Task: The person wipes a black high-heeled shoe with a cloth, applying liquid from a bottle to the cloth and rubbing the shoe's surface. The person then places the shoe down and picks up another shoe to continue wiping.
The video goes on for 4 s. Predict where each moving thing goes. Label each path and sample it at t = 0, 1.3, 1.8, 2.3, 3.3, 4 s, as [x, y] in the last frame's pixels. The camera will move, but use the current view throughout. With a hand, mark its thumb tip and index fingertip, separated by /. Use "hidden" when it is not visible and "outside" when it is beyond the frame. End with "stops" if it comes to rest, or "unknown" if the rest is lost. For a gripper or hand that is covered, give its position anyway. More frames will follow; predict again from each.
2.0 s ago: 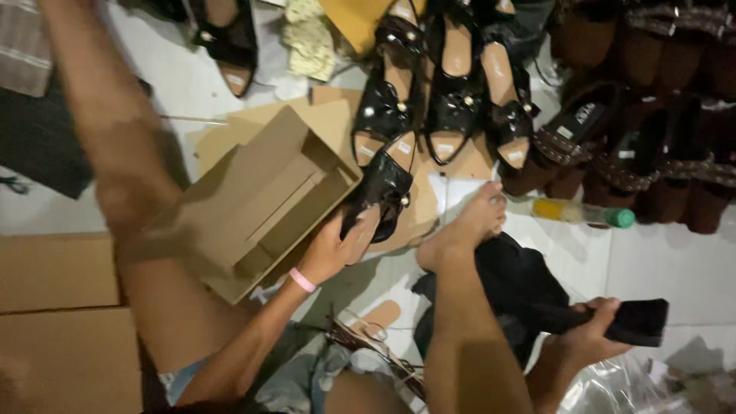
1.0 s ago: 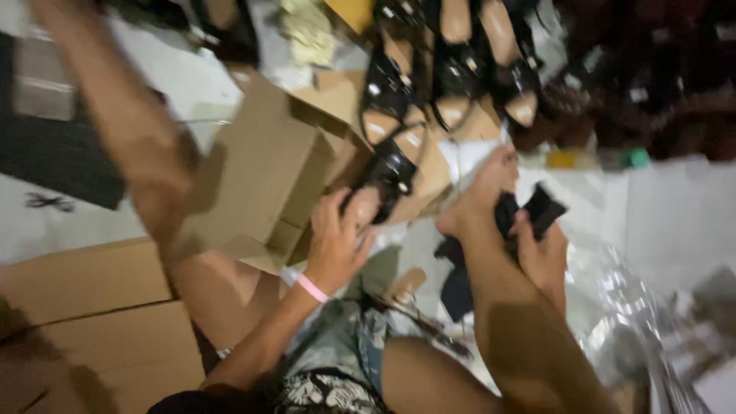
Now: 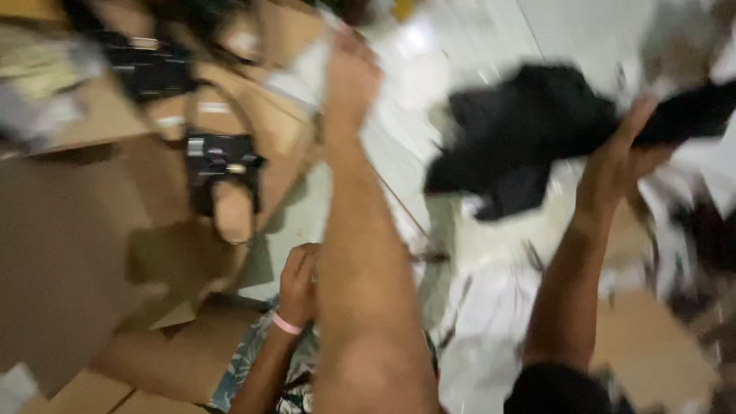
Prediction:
black pointed shoe with pearl bow: [221, 163] [221, 163] [334, 79] [358, 77] [334, 68] [357, 93]
black cloth: [541, 132] [481, 114] [484, 117] [492, 102] [504, 93] [454, 142]
clear bottle with green cap: outside outside outside [540, 26] outside outside
left hand: [341, 208]/[338, 190] [313, 31]/outside [373, 114]/[320, 79] [388, 154]/[378, 137] [377, 171]/[364, 99] [399, 197]/[365, 125]
right hand: [643, 111]/[666, 104] outside [373, 44]/[392, 16] [517, 31]/[587, 1] outside [418, 171]/[439, 153]

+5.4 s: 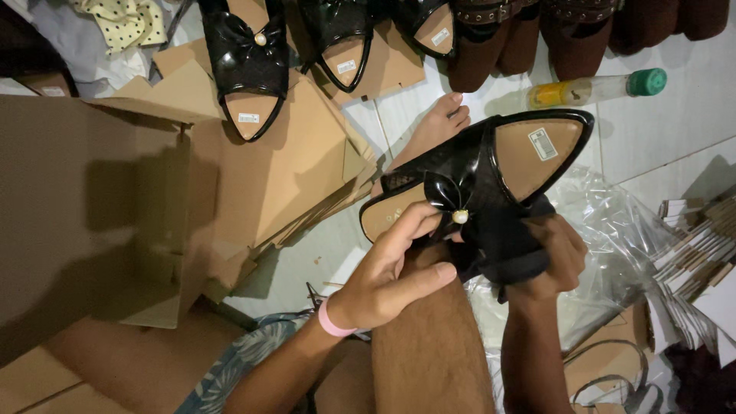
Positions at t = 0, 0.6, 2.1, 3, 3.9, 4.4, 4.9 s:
black pointed shoe with pearl bow: [477, 178] [475, 184] [459, 176] [457, 182] [447, 171] [441, 175] [423, 125]
black cloth: [506, 241] [511, 247] [509, 241] [503, 237] [507, 234] [500, 226] [495, 217]
left hand: [451, 273]/[459, 216] [452, 275]/[463, 214] [452, 230]/[445, 200] [452, 229]/[445, 200] [447, 225]/[440, 195] [442, 220]/[432, 194] [398, 182]/[396, 151]
right hand: [498, 216]/[515, 230] [506, 222]/[521, 229] [486, 223]/[507, 225] [495, 217]/[508, 231] [472, 225]/[499, 236] [445, 235]/[489, 258] [472, 254]/[511, 228]

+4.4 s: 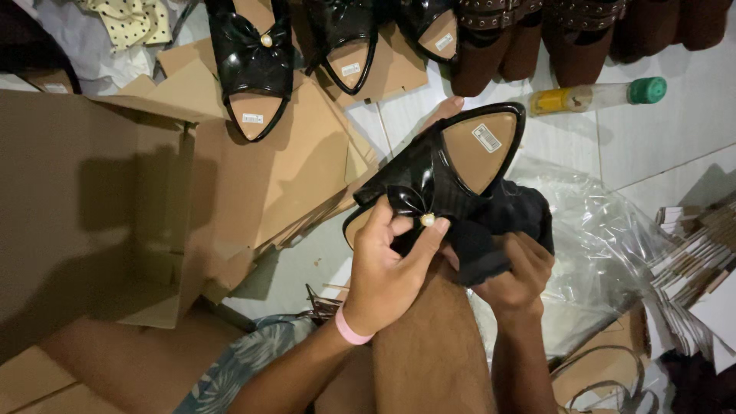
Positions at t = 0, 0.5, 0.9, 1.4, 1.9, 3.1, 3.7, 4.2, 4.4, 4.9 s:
black pointed shoe with pearl bow: [443, 178] [426, 128] [453, 122] [447, 126] [435, 126] [446, 126] [448, 130] [445, 127] [441, 127] [419, 125]
black cloth: [500, 230] [494, 222] [488, 213] [498, 215] [492, 218] [500, 220] [501, 220] [500, 219] [500, 222] [495, 228]
left hand: [443, 223]/[433, 198] [400, 185]/[398, 154] [348, 155]/[395, 140] [314, 149]/[393, 148] [302, 149]/[385, 146] [314, 162]/[393, 142] [314, 166]/[389, 147] [315, 168]/[391, 148] [327, 167]/[394, 142] [456, 231]/[412, 162]
right hand: [445, 238]/[489, 262] [471, 258]/[511, 233] [433, 237]/[468, 218] [434, 242]/[467, 205] [447, 256]/[469, 221] [445, 236]/[470, 222] [442, 236]/[469, 219] [459, 234]/[491, 217] [470, 249]/[484, 241] [544, 243]/[497, 235]

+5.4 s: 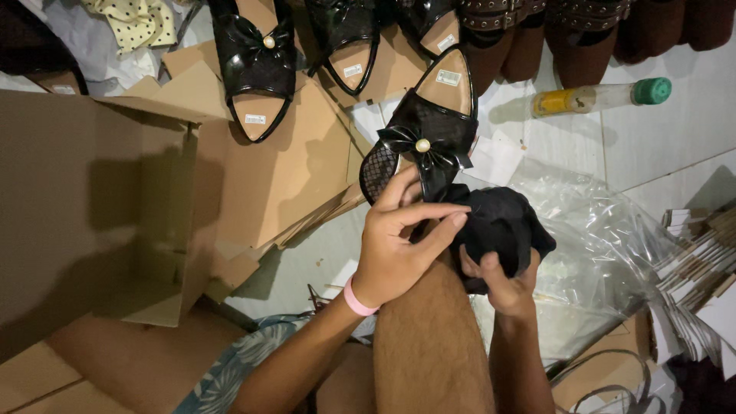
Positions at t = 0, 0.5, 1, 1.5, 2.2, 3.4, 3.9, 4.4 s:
black pointed shoe with pearl bow: [425, 132] [426, 137] [413, 136] [441, 130] [456, 134] [470, 157] [496, 163] [497, 160]
black cloth: [500, 228] [498, 227] [512, 241] [518, 243] [512, 233] [524, 188] [531, 222] [526, 214]
clear bottle with green cap: [600, 97] [600, 97] [600, 97] [600, 97] [600, 97] [587, 94] [669, 144] [623, 111]
left hand: [460, 223]/[463, 208] [438, 207]/[437, 201] [400, 179]/[411, 183] [464, 229]/[463, 193] [457, 189]/[457, 182] [431, 215]/[432, 136] [424, 226]/[455, 149] [447, 232]/[451, 136]
right hand: [487, 252]/[474, 230] [465, 240]/[464, 234] [557, 267]/[553, 254] [539, 291]/[550, 235] [578, 257]/[544, 216] [603, 81]/[645, 86] [682, 172]/[661, 137] [662, 112]/[705, 126]

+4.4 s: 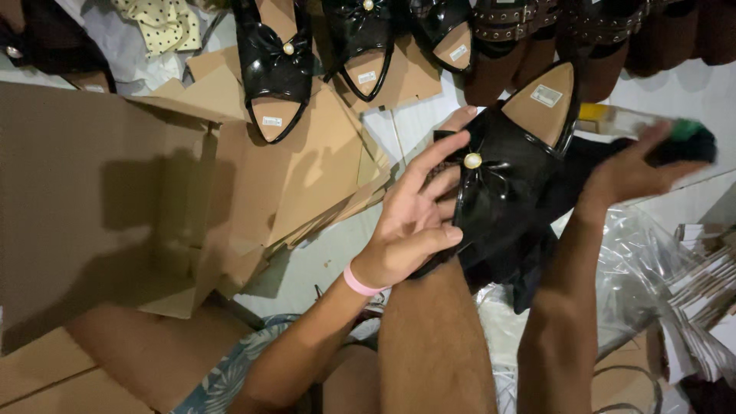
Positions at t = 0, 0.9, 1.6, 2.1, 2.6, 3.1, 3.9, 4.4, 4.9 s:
black pointed shoe with pearl bow: [506, 167] [487, 181] [485, 186] [488, 188] [490, 192] [490, 196] [489, 191] [487, 190] [526, 210]
black cloth: [535, 224] [502, 237] [503, 244] [513, 235] [514, 237] [512, 238] [511, 243] [513, 238] [536, 293]
clear bottle with green cap: [635, 124] [613, 105] stops
left hand: [455, 236]/[461, 143] [450, 208]/[455, 131] [452, 210]/[462, 135] [455, 212]/[462, 141] [452, 211]/[457, 136] [448, 213]/[449, 144] [451, 209]/[452, 138] [446, 205]/[447, 140] [474, 245]/[443, 181]
right hand: [675, 126]/[719, 140] [469, 262]/[498, 262] [482, 275]/[496, 275] [503, 271]/[496, 268] [517, 276]/[516, 272] [523, 267]/[519, 267] [507, 280]/[517, 280] [496, 257]/[506, 262] [505, 302]/[536, 289]

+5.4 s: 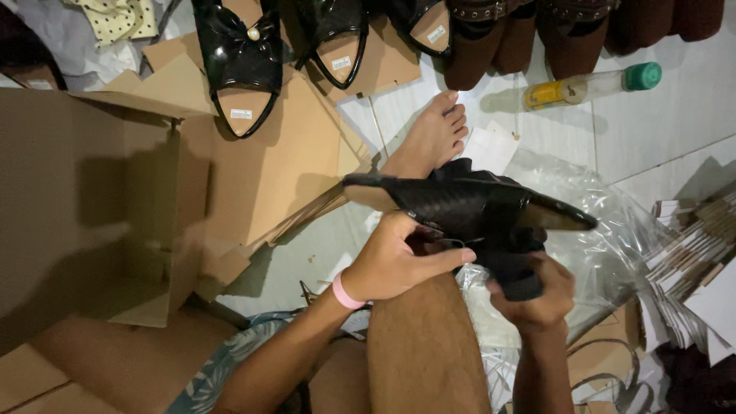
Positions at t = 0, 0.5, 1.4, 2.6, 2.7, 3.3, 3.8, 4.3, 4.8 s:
black pointed shoe with pearl bow: [466, 205] [421, 205] [429, 184] [431, 187] [435, 187] [429, 178] [418, 166] [406, 135] [406, 135]
black cloth: [508, 259] [498, 215] [483, 223] [474, 217] [472, 221] [493, 219] [492, 209] [504, 207] [488, 199]
black pointed shoe with pearl bow: [421, 23] [421, 23] [421, 23] [421, 23] [421, 23] [421, 23] [421, 23] [421, 23] outside
left hand: [469, 258]/[475, 214] [446, 245]/[453, 196] [432, 238]/[433, 191] [431, 228]/[446, 207] [428, 230]/[448, 208] [415, 208]/[420, 178] [414, 181]/[412, 152] [428, 77]/[411, 44] [447, 61]/outside
right hand: [495, 267]/[510, 264] [498, 224]/[516, 237] [477, 222]/[482, 228] [447, 222]/[462, 222] [447, 225]/[461, 225] [485, 220]/[507, 231] [466, 242]/[481, 247] [535, 229]/[552, 213] [518, 205]/[531, 197]

